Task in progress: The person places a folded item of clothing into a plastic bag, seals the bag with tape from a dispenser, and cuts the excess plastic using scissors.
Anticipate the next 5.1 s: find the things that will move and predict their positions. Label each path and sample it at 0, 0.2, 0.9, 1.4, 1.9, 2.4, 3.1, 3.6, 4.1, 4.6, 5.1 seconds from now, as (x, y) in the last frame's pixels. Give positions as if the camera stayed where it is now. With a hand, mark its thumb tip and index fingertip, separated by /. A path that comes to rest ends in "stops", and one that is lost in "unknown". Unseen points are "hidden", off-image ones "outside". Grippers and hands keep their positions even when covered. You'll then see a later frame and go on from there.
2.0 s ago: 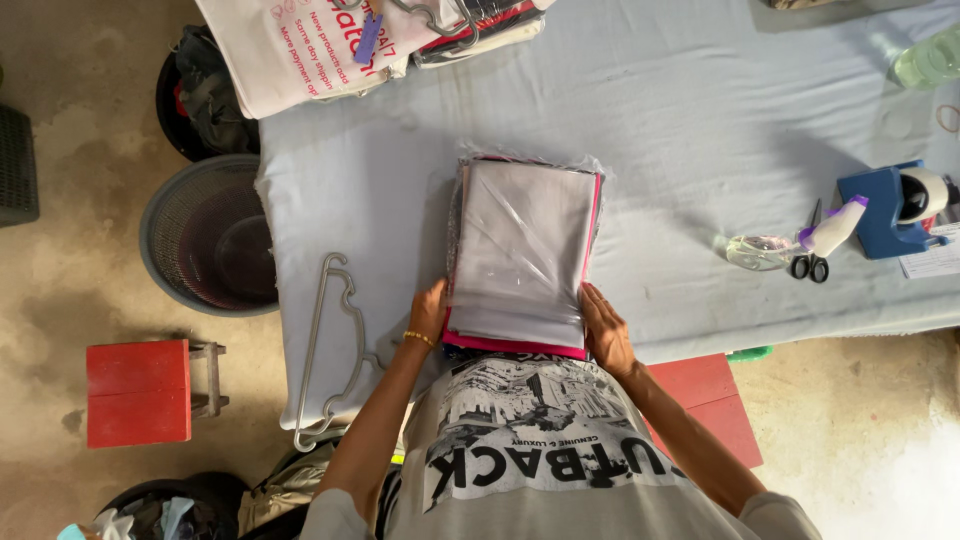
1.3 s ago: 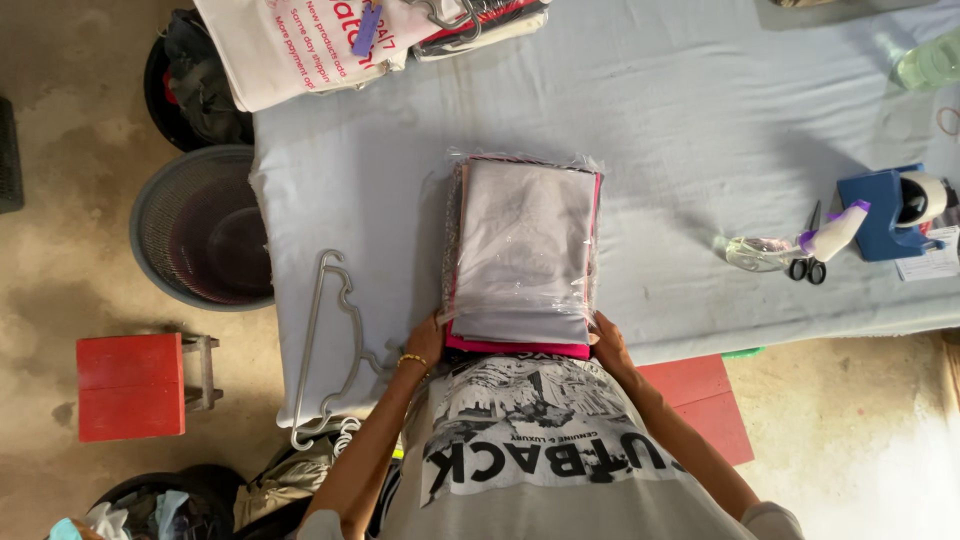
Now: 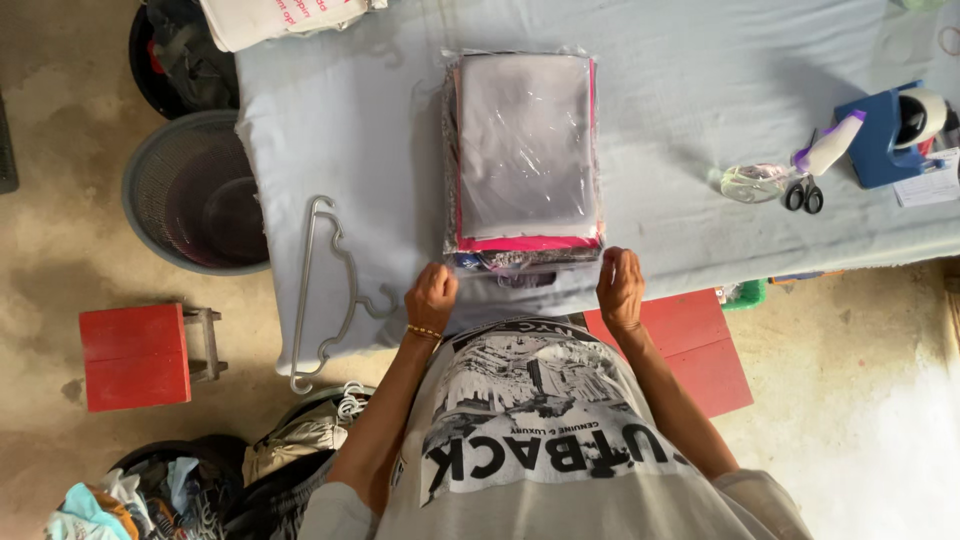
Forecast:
clear plastic bag of folded clothes: (523, 158) (520, 144) (523, 141) (522, 116) (525, 115) (540, 122) (575, 101) stops
clear spray bottle with white and purple nozzle: (780, 171) (780, 171) (780, 171) (780, 171) (780, 171) (780, 171) (780, 171) (780, 171) (910, 89) (884, 71) (831, 100)
blue tape dispenser: (891, 133) (891, 133) (891, 133) (891, 133) (891, 133) (891, 133) (891, 133) (891, 133) (891, 133) (891, 133) (926, 141)
left hand: (447, 263)/(442, 260) (453, 249)/(439, 235) (482, 243)/(481, 253) (455, 277)/(454, 288) (468, 235)/(449, 231) (489, 286)/(474, 285) (589, 250)/(613, 221) (718, 203)/(737, 169) (794, 140)/(815, 112) (816, 116)/(834, 65) (760, 192)/(754, 153)
right hand: (609, 247)/(609, 247) (599, 242)/(597, 222) (583, 224)/(575, 219) (627, 235)/(621, 234) (609, 222)/(631, 214) (636, 262)/(626, 262) (667, 274)/(662, 272) (740, 204)/(757, 198) (774, 149)/(810, 127) (891, 173)/outside (898, 179)/(947, 174)

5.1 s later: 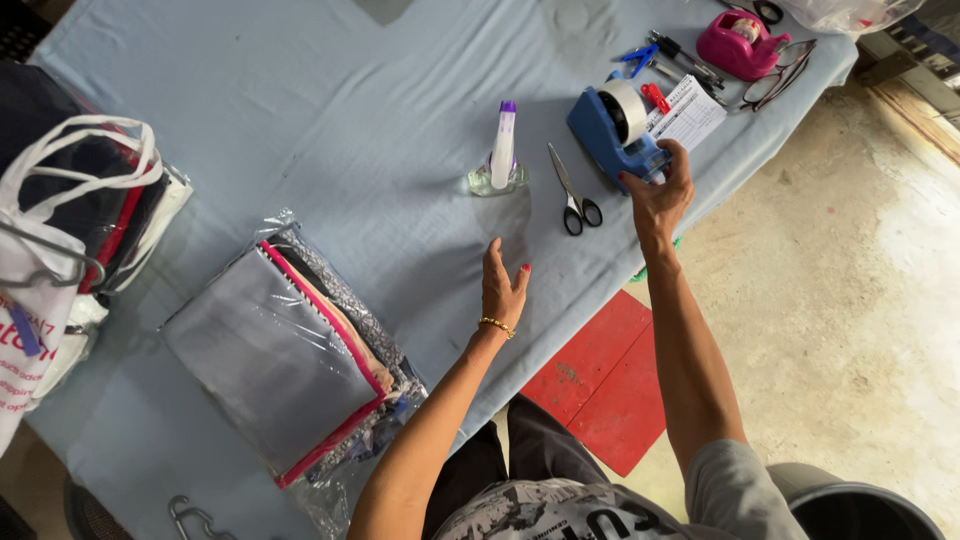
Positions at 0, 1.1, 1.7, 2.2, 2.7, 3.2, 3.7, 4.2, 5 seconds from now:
clear plastic bag of folded clothes: (285, 363) (285, 363) (285, 363) (285, 363) (285, 363) (326, 374) (311, 410) (309, 410) (306, 402)
blue tape dispenser: (618, 132) (472, 313) (463, 325) (463, 331) (442, 325) stops
left hand: (527, 267)/(497, 237) (509, 352)/(486, 330) (507, 348)/(494, 335) (508, 348)/(495, 335) (481, 384)/(478, 373) (428, 420)/(424, 417) (428, 438)/(432, 425) (412, 443)/(432, 421) (446, 439)/(435, 423)
right hand: (625, 177)/(658, 149) (525, 319)/(520, 294) (497, 329)/(505, 292) (533, 363)/(528, 332) (517, 347)/(519, 321) (529, 331)/(527, 313) (515, 376)/(516, 345) (448, 453)/(453, 429) (451, 432)/(459, 426)

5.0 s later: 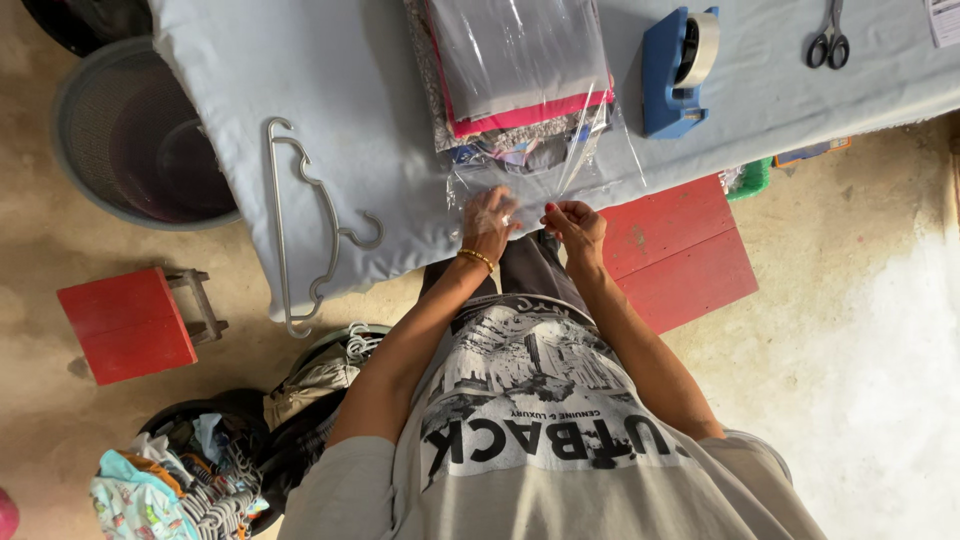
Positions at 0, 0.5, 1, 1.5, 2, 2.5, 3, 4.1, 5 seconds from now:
clear plastic bag of folded clothes: (513, 42) (511, 40) (514, 51) (505, 68) (516, 65) (504, 66) (489, 60) (510, 71) (522, 66)
left hand: (518, 221)/(515, 201) (502, 223)/(497, 196) (516, 214)/(517, 202) (510, 242)/(509, 236) (497, 213)/(477, 190) (464, 203)/(441, 213) (476, 204)/(477, 205) (525, 227)/(524, 212) (512, 195)/(528, 197)
right hand: (552, 206)/(554, 208) (542, 220)/(540, 214) (540, 230)/(537, 230) (539, 242)/(542, 212) (550, 235)/(557, 200) (543, 214)/(545, 178) (541, 221)/(542, 174) (553, 208)/(547, 207) (558, 182)/(563, 182)

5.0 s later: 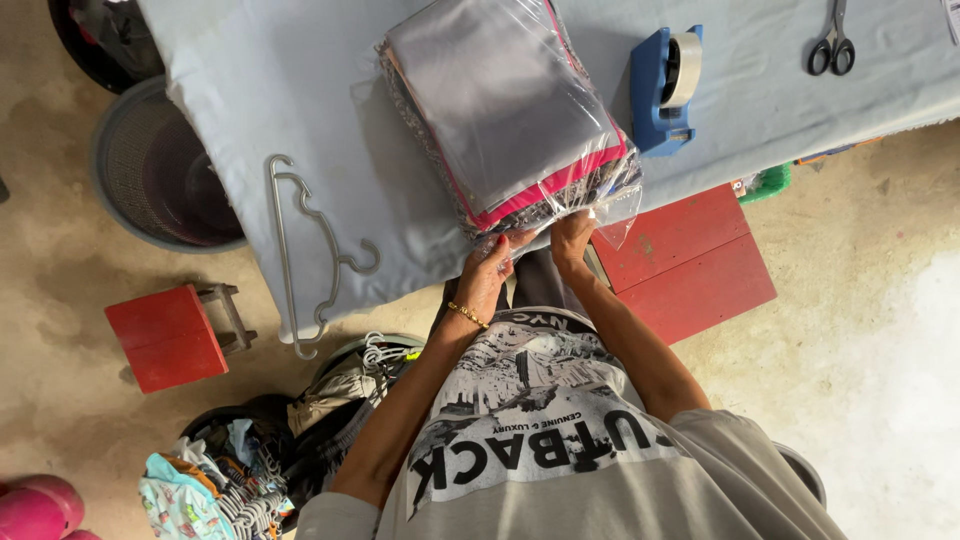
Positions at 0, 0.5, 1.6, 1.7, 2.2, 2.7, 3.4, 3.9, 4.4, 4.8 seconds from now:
clear plastic bag of folded clothes: (504, 112) (499, 124) (474, 77) (473, 84) (475, 84) (473, 89) (481, 92) (490, 89) (511, 92) (533, 52)
left hand: (504, 236)/(522, 236) (485, 274)/(486, 272) (486, 199)/(429, 145) (467, 206)/(385, 194) (418, 221)/(423, 222) (433, 215)/(435, 224) (444, 233)/(443, 235) (569, 204)/(572, 205) (604, 228)/(605, 225) (766, 187)/(786, 148)
right hand: (561, 204)/(567, 203) (607, 227)/(601, 220) (570, 192)/(571, 190) (575, 191)/(569, 185) (575, 197)/(578, 191) (575, 196)/(566, 196) (603, 202)/(602, 196) (608, 232)/(616, 200) (625, 239)/(632, 223) (792, 198)/(797, 185)

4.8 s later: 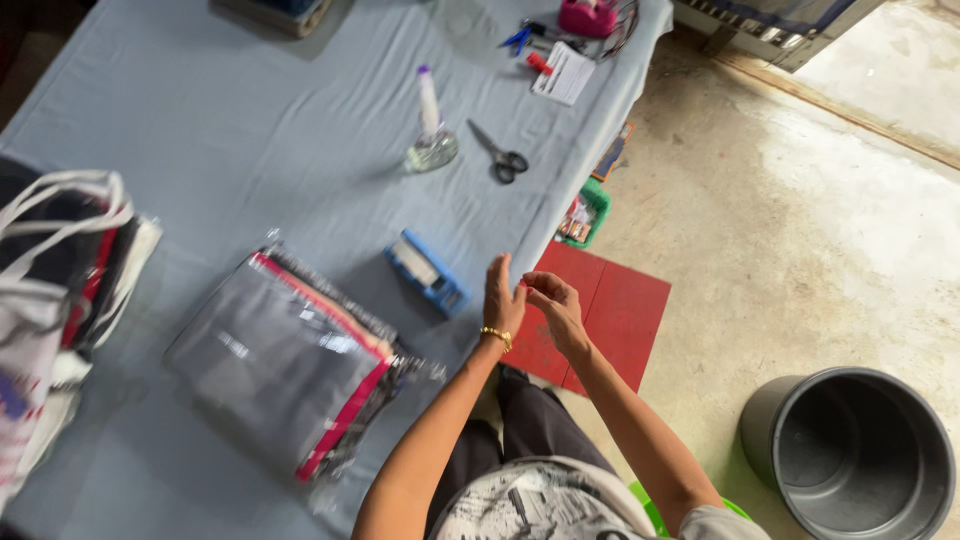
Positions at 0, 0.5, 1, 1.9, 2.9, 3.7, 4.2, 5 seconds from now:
blue tape dispenser: (426, 273) (426, 273) (426, 273) (426, 273) (444, 287) (510, 191) (486, 214) (486, 214)
small pink tape dispenser: (588, 15) (588, 15) (593, 32) (511, 225) (481, 260) stops
left hand: (521, 282)/(503, 254) (522, 206)/(487, 180) (531, 202)/(496, 175) (516, 295)/(494, 265) (460, 326)/(459, 312) (505, 337)/(475, 316) (500, 360)/(490, 342) (378, 437)/(378, 433)
right hand: (528, 290)/(524, 277) (584, 132)/(595, 107) (597, 46)/outside (497, 232)/(516, 208) (452, 325)/(471, 276) (525, 220)/(537, 188) (494, 267)/(492, 240) (446, 379)/(445, 383)

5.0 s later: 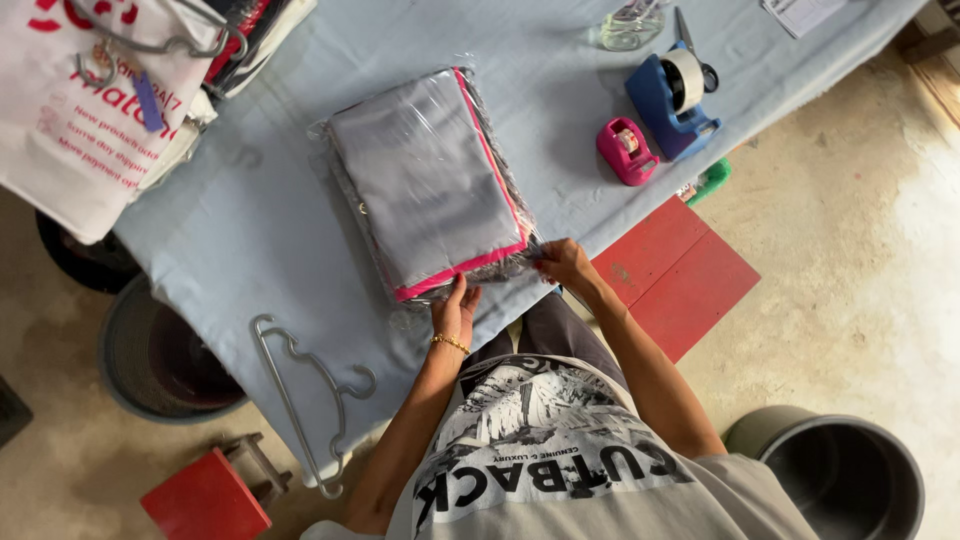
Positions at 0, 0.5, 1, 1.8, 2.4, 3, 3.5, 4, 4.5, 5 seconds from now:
clear plastic bag of folded clothes: (430, 186) (474, 148) (463, 149) (464, 146) (470, 146) (468, 147) (475, 149) (478, 146) stops
left hand: (461, 281)/(460, 279) (486, 239)/(479, 236) (525, 242)/(529, 248) (530, 251)/(535, 256) (545, 227)/(560, 232) (539, 226)/(560, 232) (549, 229)/(559, 231) (557, 226)/(569, 226) (557, 230)/(567, 232) (551, 229)/(559, 230)
right hand: (539, 265)/(537, 268) (564, 255)/(561, 246) (569, 250)/(566, 226) (567, 265)/(587, 227) (573, 238)/(569, 223) (562, 231)/(563, 227) (579, 263)/(567, 239) (573, 233)/(572, 232) (565, 242)/(563, 247) (574, 263)/(561, 240)

